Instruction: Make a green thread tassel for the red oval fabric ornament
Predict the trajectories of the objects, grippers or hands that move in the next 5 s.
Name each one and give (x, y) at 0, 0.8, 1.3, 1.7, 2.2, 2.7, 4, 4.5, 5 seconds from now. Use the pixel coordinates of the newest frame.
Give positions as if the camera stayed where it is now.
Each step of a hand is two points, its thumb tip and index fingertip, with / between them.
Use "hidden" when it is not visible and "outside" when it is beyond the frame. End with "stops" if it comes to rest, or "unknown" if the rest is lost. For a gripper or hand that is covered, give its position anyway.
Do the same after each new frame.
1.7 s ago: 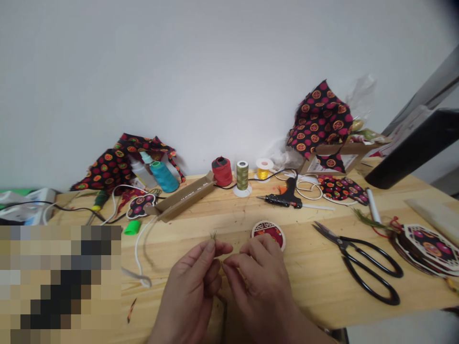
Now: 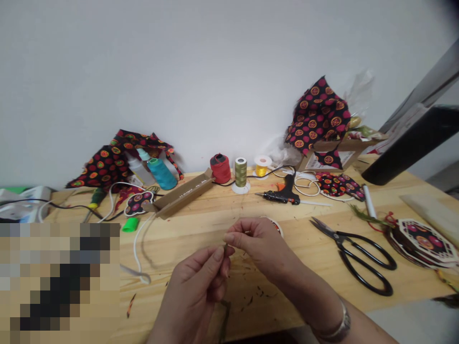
bundle of green threads: (226, 258) (224, 259) (224, 256) (223, 279) (220, 265) (222, 254) (226, 261) (211, 260) (210, 257)
left hand: (228, 249)/(231, 256) (226, 249)/(229, 260) (226, 252)/(229, 254) (226, 252)/(230, 261) (217, 264)/(227, 251) (226, 252)/(231, 248) (231, 256)/(234, 256) (216, 247)/(221, 253) (212, 240)/(217, 237)
right hand: (223, 236)/(228, 245) (229, 242)/(231, 251) (237, 224)/(233, 230) (220, 253)/(218, 253) (223, 241)/(225, 251) (232, 229)/(230, 229) (233, 243)/(233, 251) (211, 281)/(202, 255) (222, 275)/(214, 288)

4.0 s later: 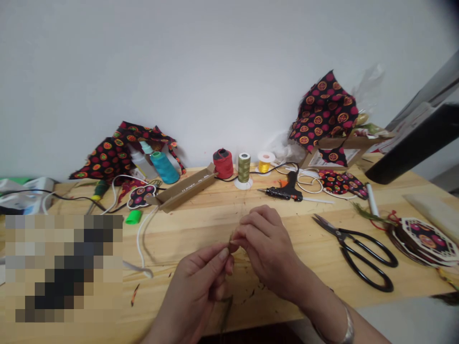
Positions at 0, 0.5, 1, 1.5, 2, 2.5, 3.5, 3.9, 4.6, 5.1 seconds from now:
bundle of green threads: (229, 254) (215, 253) (213, 250) (215, 252) (216, 255) (215, 255) (221, 291) (222, 294) (230, 256) (236, 238)
left hand: (235, 249)/(238, 249) (220, 239)/(225, 246) (216, 233)/(221, 230) (218, 232)/(224, 232) (220, 232)/(223, 231) (219, 233)/(224, 236) (236, 246)/(239, 262) (236, 248)/(236, 268) (233, 246)/(244, 247) (229, 259)/(237, 248)
right hand: (237, 237)/(236, 244) (215, 273)/(206, 247) (225, 268)/(217, 280) (224, 270)/(219, 285) (226, 270)/(222, 285) (225, 276)/(220, 285) (225, 252)/(220, 248) (227, 250)/(228, 251) (239, 225)/(249, 233) (245, 203)/(260, 214)

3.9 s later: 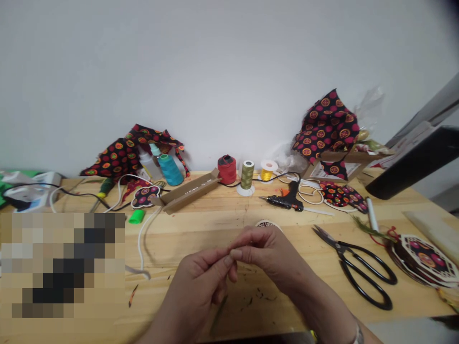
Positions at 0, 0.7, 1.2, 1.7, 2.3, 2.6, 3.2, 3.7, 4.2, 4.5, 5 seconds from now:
bundle of green threads: (223, 298) (232, 261) (239, 244) (237, 231) (234, 228) (234, 229) (228, 233) (228, 233) (231, 234) stops
left hand: (238, 253)/(238, 273) (235, 251)/(245, 253) (230, 264)/(238, 253) (218, 220)/(227, 201) (232, 230)/(243, 226) (236, 231)/(243, 234) (229, 232)/(236, 241) (228, 232)/(235, 240) (232, 233)/(238, 242) (233, 234)/(239, 241) (230, 235)/(235, 246)
right hand: (230, 254)/(230, 255) (242, 230)/(252, 239) (250, 210)/(263, 221) (238, 207)/(251, 220) (235, 210)/(248, 221) (234, 216)/(243, 226) (250, 201)/(242, 207) (242, 227)/(241, 225) (240, 226)/(238, 230) (241, 220)/(243, 229) (244, 220)/(237, 231)

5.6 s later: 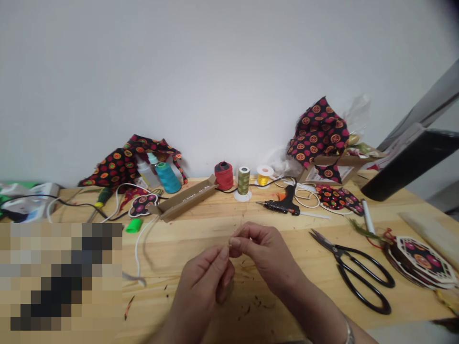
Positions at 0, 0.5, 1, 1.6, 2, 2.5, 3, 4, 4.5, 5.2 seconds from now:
bundle of green threads: (229, 250) (229, 252) (224, 242) (202, 232) (205, 232) (207, 232) (204, 230) (213, 233) (214, 239) (212, 240)
left hand: (232, 247)/(236, 265) (231, 246)/(238, 256) (230, 246)/(234, 253) (210, 228)/(214, 232) (210, 227)/(213, 221) (203, 219)/(209, 217) (207, 221)/(212, 221) (211, 224)/(217, 223) (213, 226)/(215, 225) (216, 226)/(220, 224)
right hand: (230, 241)/(235, 249) (230, 240)/(235, 251) (230, 225)/(228, 238) (224, 221)/(212, 207) (210, 248)/(199, 234) (219, 248)/(216, 255) (226, 233)/(221, 229) (220, 235)/(224, 241) (220, 235)/(224, 240) (209, 248)/(210, 225)

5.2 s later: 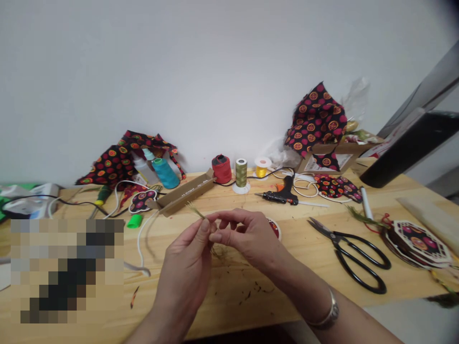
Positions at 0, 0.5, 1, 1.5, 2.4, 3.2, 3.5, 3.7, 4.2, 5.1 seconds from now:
bundle of green threads: (209, 231) (211, 233) (210, 232) (214, 231) (216, 230) (204, 224) (196, 225) (202, 231) (221, 249) (214, 251)
left hand: (212, 217)/(217, 215) (211, 218)/(215, 215) (214, 218)/(213, 220) (218, 220)/(221, 218) (220, 226)/(222, 224) (203, 217)/(206, 209) (189, 217)/(195, 219) (184, 220)/(186, 226) (215, 231)/(221, 224) (218, 230)/(217, 265)
right hand: (206, 238)/(207, 217) (216, 227)/(216, 231) (227, 254)/(230, 258) (230, 220)/(226, 219) (226, 200)/(220, 209) (210, 230)/(218, 244) (223, 224)/(228, 236) (230, 221)/(231, 228) (234, 223)/(235, 231) (229, 242)/(234, 261)

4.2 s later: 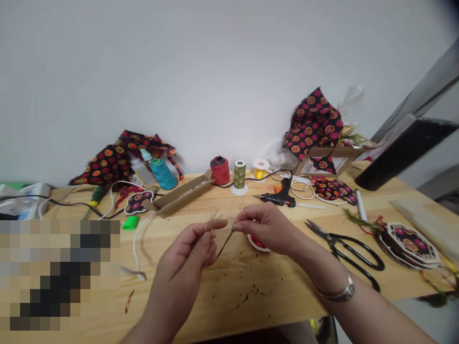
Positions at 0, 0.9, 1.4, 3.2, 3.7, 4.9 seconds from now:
bundle of green threads: (219, 251) (212, 253) (208, 254) (196, 252) (195, 253) (202, 257)
black scissors: (342, 247) (342, 247) (342, 247) hidden (273, 289) (259, 272)
left hand: (214, 233)/(220, 226) (216, 232)/(216, 267) (227, 242)/(228, 262) (213, 242)/(215, 245) (214, 244)/(214, 248) (222, 252)/(221, 254)
right hand: (233, 225)/(233, 233) (227, 244)/(233, 263) (226, 245)/(224, 250) unknown

